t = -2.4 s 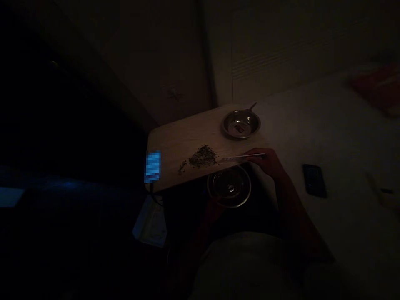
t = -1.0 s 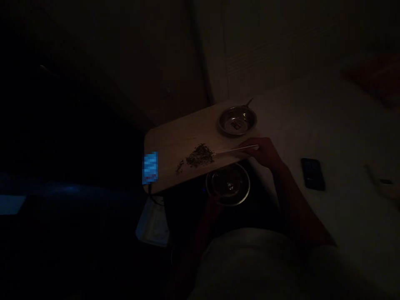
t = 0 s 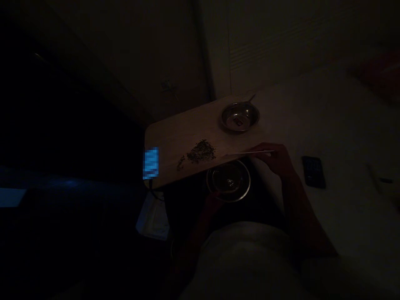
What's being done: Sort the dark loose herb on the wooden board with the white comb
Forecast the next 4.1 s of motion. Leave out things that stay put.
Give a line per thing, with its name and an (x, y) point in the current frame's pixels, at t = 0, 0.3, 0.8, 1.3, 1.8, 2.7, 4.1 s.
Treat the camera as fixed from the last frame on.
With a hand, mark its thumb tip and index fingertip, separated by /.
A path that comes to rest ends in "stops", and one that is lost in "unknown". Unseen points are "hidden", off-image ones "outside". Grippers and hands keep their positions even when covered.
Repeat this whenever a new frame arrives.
white plastic comb: (249, 154) (244, 152) (238, 155) (238, 155) (241, 151) (240, 145) (227, 153)
right hand: (252, 155)/(251, 153) (248, 149)/(251, 147) (243, 151)/(244, 151) (243, 152)/(244, 152) (247, 150)/(249, 150) (247, 143)/(248, 142) (233, 153)/(232, 150)

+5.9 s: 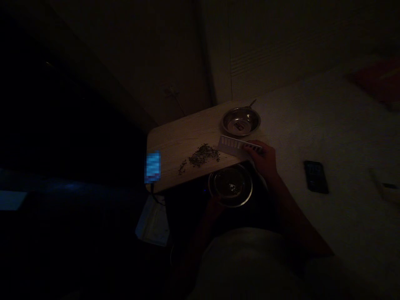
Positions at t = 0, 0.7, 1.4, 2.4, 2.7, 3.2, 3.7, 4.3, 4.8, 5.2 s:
white plastic comb: (239, 148) (247, 153) (241, 159) (244, 154) (243, 153) (244, 152) (241, 154) stops
right hand: (245, 147)/(244, 145) (253, 152)/(252, 151) (248, 157)/(247, 154) (249, 152)/(248, 150) (248, 152)/(247, 151) (250, 151)/(251, 148) (246, 153)/(245, 151) (246, 154)/(244, 152) (248, 155)/(247, 153) (245, 155)/(243, 153)

